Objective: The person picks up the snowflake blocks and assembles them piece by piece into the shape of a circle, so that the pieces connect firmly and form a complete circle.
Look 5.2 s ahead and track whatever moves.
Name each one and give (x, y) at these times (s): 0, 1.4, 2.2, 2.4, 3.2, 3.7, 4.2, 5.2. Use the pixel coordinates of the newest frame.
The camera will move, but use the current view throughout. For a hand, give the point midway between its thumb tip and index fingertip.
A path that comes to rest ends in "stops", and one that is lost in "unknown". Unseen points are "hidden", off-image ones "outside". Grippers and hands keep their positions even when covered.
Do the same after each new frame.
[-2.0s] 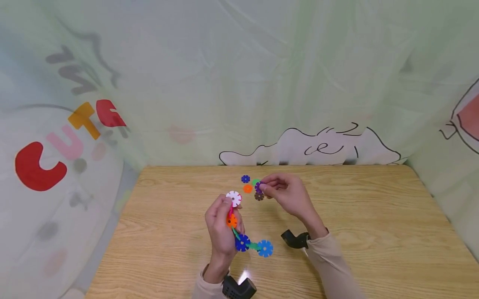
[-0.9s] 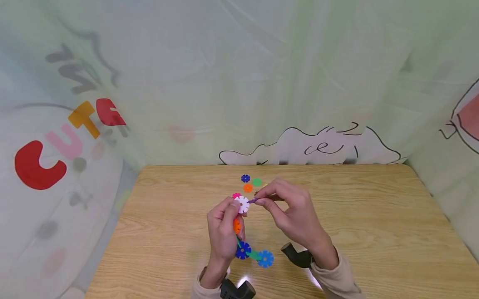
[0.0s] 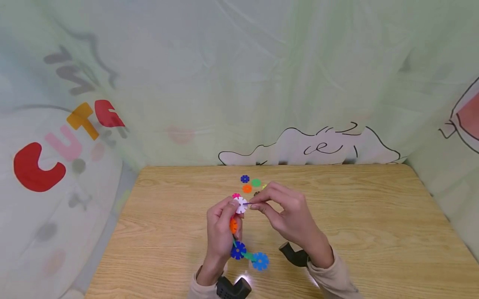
right hand: (263, 206) (269, 198) (272, 198) (275, 188) (272, 195) (271, 196) (272, 196) (275, 198)

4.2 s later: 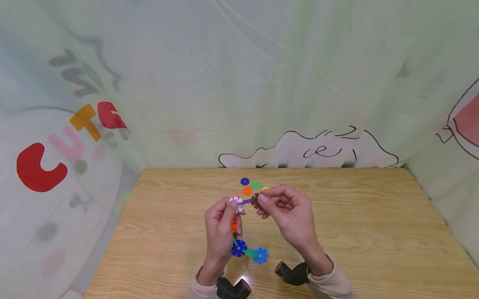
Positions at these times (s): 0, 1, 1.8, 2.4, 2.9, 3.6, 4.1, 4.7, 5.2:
chain of linked snowflake blocks: (234, 226) (237, 231) (238, 246) (227, 226) (229, 226) (225, 225) (224, 226) (225, 225) (229, 231)
purple snowflake block: (246, 202) (248, 205) (248, 208) (240, 204) (242, 204) (236, 203) (235, 204) (233, 200) (237, 204)
brown snowflake block: (257, 201) (259, 202) (259, 206) (252, 201) (253, 201) (248, 199) (247, 199) (242, 196) (246, 198)
yellow snowflake block: (266, 189) (266, 189) (266, 189) (266, 189) (267, 189) (273, 200) (266, 182) (253, 201) (254, 203)
left hand: (251, 206) (252, 211) (251, 213) (245, 208) (246, 209) (241, 207) (240, 206) (239, 204) (246, 199)
right hand: (272, 197) (275, 200) (273, 204) (293, 177) (275, 188) (284, 202) (279, 184) (268, 201) (269, 205)

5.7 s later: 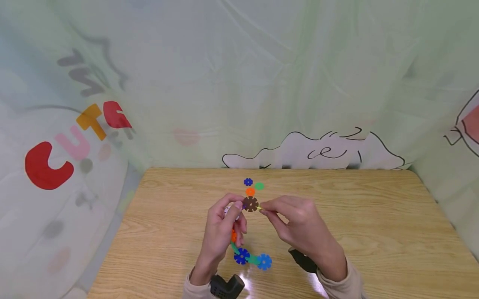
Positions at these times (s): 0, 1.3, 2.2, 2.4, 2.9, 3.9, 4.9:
chain of linked snowflake blocks: (234, 236) (235, 248) (240, 252) (233, 244) (227, 237) (231, 233) (240, 239)
purple snowflake block: (242, 208) (237, 212) (237, 216) (234, 211) hidden hidden hidden
brown snowflake block: (250, 203) (244, 203) (245, 206) (240, 201) (240, 202) (235, 205) (235, 206)
yellow snowflake block: (259, 208) (255, 201) (257, 205) (252, 201) (252, 204) (244, 207) (246, 211)
light green snowflake block: (259, 186) (259, 186) (259, 186) (259, 186) (259, 186) (271, 182) (261, 209)
left hand: (257, 203) (250, 204) (250, 206) (246, 202) (248, 202) (245, 206) (246, 210)
right hand: (271, 211) (272, 203) (270, 205) (271, 200) (272, 181) (285, 183) (277, 211)

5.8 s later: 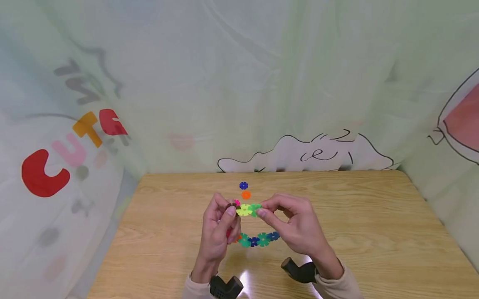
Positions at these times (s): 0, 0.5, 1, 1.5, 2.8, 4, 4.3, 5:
chain of linked snowflake blocks: (239, 238) (237, 236) (237, 235) (237, 232) (237, 239) (217, 229) (219, 229) (226, 227)
brown snowflake block: (232, 208) (231, 208) (231, 208) (231, 205) (229, 213) (201, 198) (203, 198) (207, 201)
yellow snowflake block: (244, 210) (243, 210) (244, 210) (243, 206) (242, 214) (211, 195) (213, 194) (212, 191)
light green snowflake block: (255, 210) (255, 210) (255, 210) (254, 204) (253, 211) (221, 191) (222, 190) (219, 184)
pink snowflake block: (237, 203) (237, 203) (237, 203) (237, 203) (237, 203) (237, 203) (234, 201) (266, 186)
left hand: (244, 211) (244, 211) (244, 211) (243, 208) (240, 216) (213, 200) (219, 190) (220, 191)
right hand: (270, 214) (268, 213) (268, 212) (269, 206) (267, 212) (272, 186) (245, 200) (274, 187)

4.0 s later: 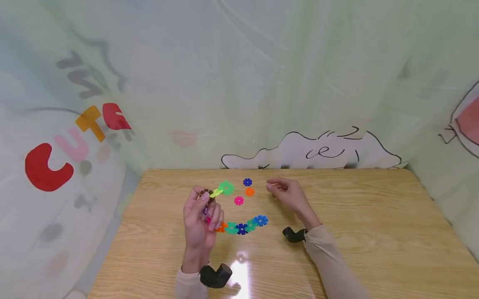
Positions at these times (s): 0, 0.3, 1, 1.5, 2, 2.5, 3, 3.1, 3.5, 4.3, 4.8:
chain of linked snowflake blocks: (222, 227) (224, 227) (231, 225) (254, 234) (253, 239) (252, 241) (254, 247) (251, 249) (250, 251) (243, 246) (245, 248)
purple snowflake block: (205, 208) (208, 210) (210, 209) (233, 214) (232, 221) (231, 222) (235, 227) (236, 228) (232, 227) (223, 226) (224, 228)
brown snowflake block: (206, 195) (208, 196) (211, 198) (233, 204) (233, 209) (232, 211) (237, 215) (239, 216) (238, 221) (225, 214) (226, 216)
yellow snowflake block: (216, 193) (218, 192) (217, 188) (238, 194) (236, 200) (235, 199) (242, 203) (245, 205) (244, 209) (230, 204) (231, 206)
light green snowflake block: (226, 189) (227, 187) (224, 181) (244, 186) (241, 192) (240, 192) (247, 196) (249, 198) (249, 201) (236, 196) (238, 198)
pink snowflake block: (239, 200) (238, 199) (274, 184) (273, 186) (266, 192) (258, 194) (258, 197) (260, 198) (258, 203) (245, 198) (248, 199)
left hand: (218, 197) (224, 188) (224, 188) (246, 195) (247, 199) (246, 196) (253, 199) (255, 200) (254, 203) (241, 198) (243, 200)
right hand: (277, 183) (249, 197) (279, 185) (277, 188) (271, 194) (268, 195) (272, 199) (272, 200) (271, 201) (271, 188) (263, 197)

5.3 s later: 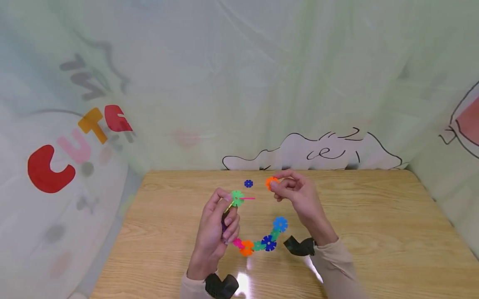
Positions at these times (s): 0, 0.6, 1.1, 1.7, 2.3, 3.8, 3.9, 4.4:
light green snowflake block: (237, 199) (240, 199) (241, 200) (240, 200) (229, 194) stops
pink snowflake block: (248, 199) (252, 199) (251, 200) (250, 201) (238, 194) stops
orange snowflake block: (272, 184) (267, 197) (265, 199) (265, 201) (250, 194) stops
dark blue snowflake block: (249, 184) (249, 184) (249, 184) (249, 184) (249, 184) (263, 193) (266, 186) (263, 195)
right hand: (280, 183) (280, 196) (280, 198) (279, 203) (291, 177) (271, 195) (276, 190) (271, 199)

